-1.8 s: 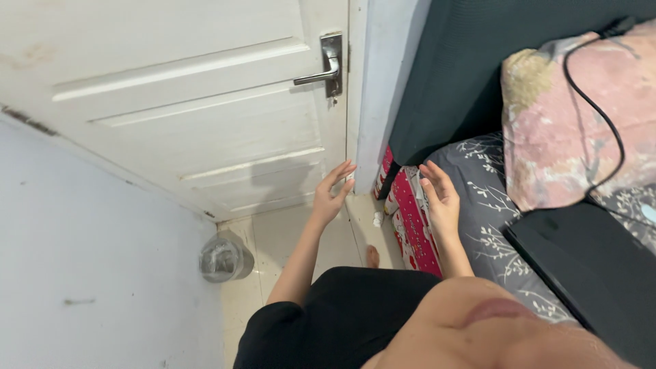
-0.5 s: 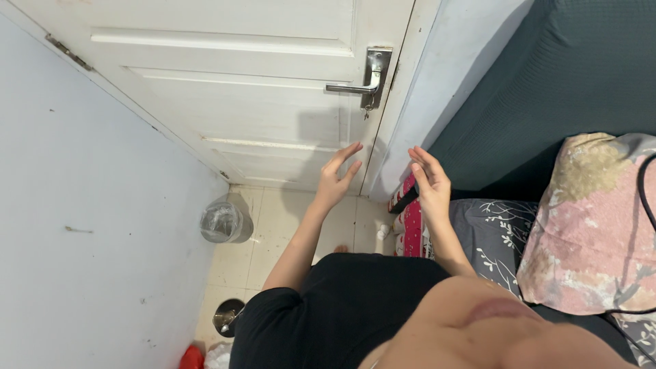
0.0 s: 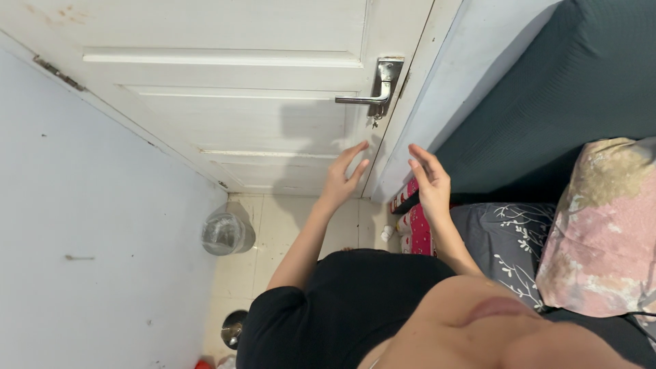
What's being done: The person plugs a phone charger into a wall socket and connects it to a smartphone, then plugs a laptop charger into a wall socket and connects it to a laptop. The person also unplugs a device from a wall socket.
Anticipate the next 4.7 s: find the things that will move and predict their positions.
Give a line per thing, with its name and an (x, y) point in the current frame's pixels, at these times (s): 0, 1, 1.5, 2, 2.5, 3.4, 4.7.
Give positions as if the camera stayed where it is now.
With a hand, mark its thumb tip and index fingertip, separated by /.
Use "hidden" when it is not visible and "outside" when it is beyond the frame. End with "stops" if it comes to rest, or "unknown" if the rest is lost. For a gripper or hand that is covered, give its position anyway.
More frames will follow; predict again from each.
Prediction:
white paneled door with metal lever handle: (226, 64) (225, 65) (226, 68) (227, 69) (229, 79) (245, 125) (242, 211)
left hand: (366, 163)/(365, 143) (359, 95)/(355, 100) (357, 98)/(355, 108) (356, 107)/(360, 112) (355, 117)/(352, 126) (380, 183)/(371, 187) (356, 308)/(346, 305)
right hand: (413, 163)/(413, 148) (365, 107)/(363, 94) (359, 107)/(359, 97) (360, 111)/(360, 109) (359, 132)/(358, 121) (397, 180)/(409, 157) (365, 275)/(366, 260)

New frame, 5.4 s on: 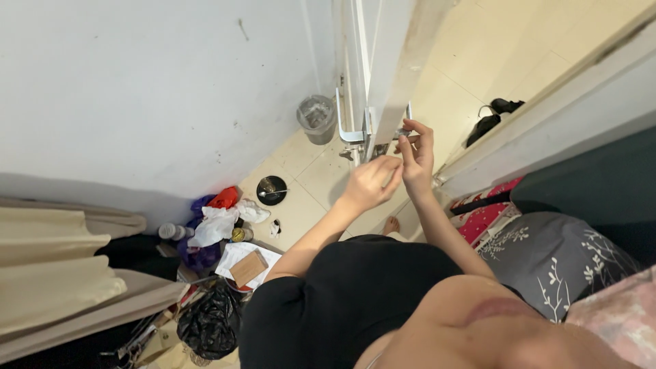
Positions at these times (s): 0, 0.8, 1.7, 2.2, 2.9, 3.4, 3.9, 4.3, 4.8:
white paneled door with metal lever handle: (374, 67) (360, 47) (345, 20) outside outside outside outside outside outside
left hand: (400, 168)/(397, 162) (387, 103)/(381, 107) (343, 94)/(347, 111) (319, 90)/(329, 106) (308, 81)/(317, 95) (319, 74)/(326, 83) (341, 73)/(346, 82) (371, 73)/(379, 80) (411, 66)/(416, 75)
right hand: (402, 139)/(407, 122) (390, 96)/(378, 88) (358, 92)/(351, 92) (339, 88)/(335, 91) (328, 80)/(324, 83) (338, 73)/(333, 76) (358, 73)/(353, 77) (387, 70)/(382, 75) (427, 61)/(422, 66)

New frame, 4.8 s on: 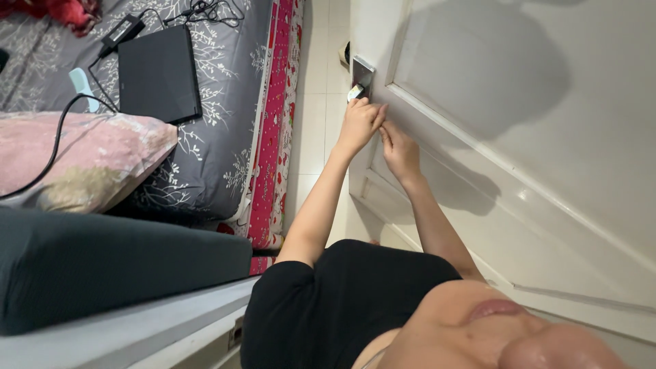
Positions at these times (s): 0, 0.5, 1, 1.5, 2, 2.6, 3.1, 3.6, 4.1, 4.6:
white paneled door with metal lever handle: (492, 164) (485, 177) (478, 184) (475, 193) (477, 205) (467, 223) (458, 238) (456, 257) (458, 273) (454, 276)
left hand: (387, 108)/(378, 118) (368, 137)/(363, 145) (355, 159)/(353, 163) (347, 182)/(345, 185) (335, 215)/(334, 213) (321, 263)/(321, 256) (315, 316)/(312, 316) outside/(307, 368) outside outside
right hand: (381, 129)/(381, 123) (365, 159)/(365, 152) (355, 184)/(354, 175) (347, 209)/(344, 200) (339, 238)/(336, 229) (328, 288)/(325, 280) (324, 337)/(318, 331) outside outside outside

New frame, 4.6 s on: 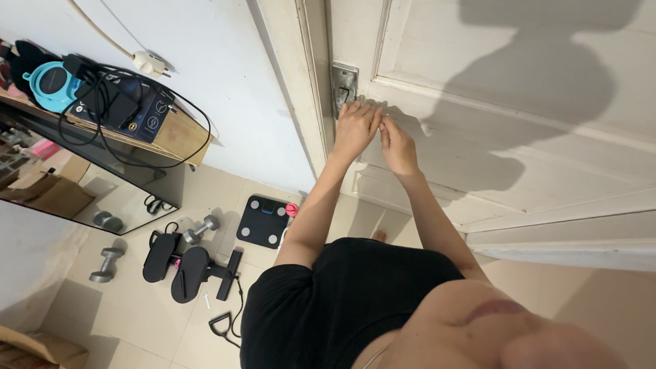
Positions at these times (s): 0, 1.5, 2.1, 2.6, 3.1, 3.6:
white paneled door with metal lever handle: (492, 116) (444, 96) stops
left hand: (379, 110)/(373, 119) (528, 255)/(540, 251) outside outside outside outside
right hand: (381, 127)/(380, 120) (539, 273)/(546, 265) outside outside outside outside

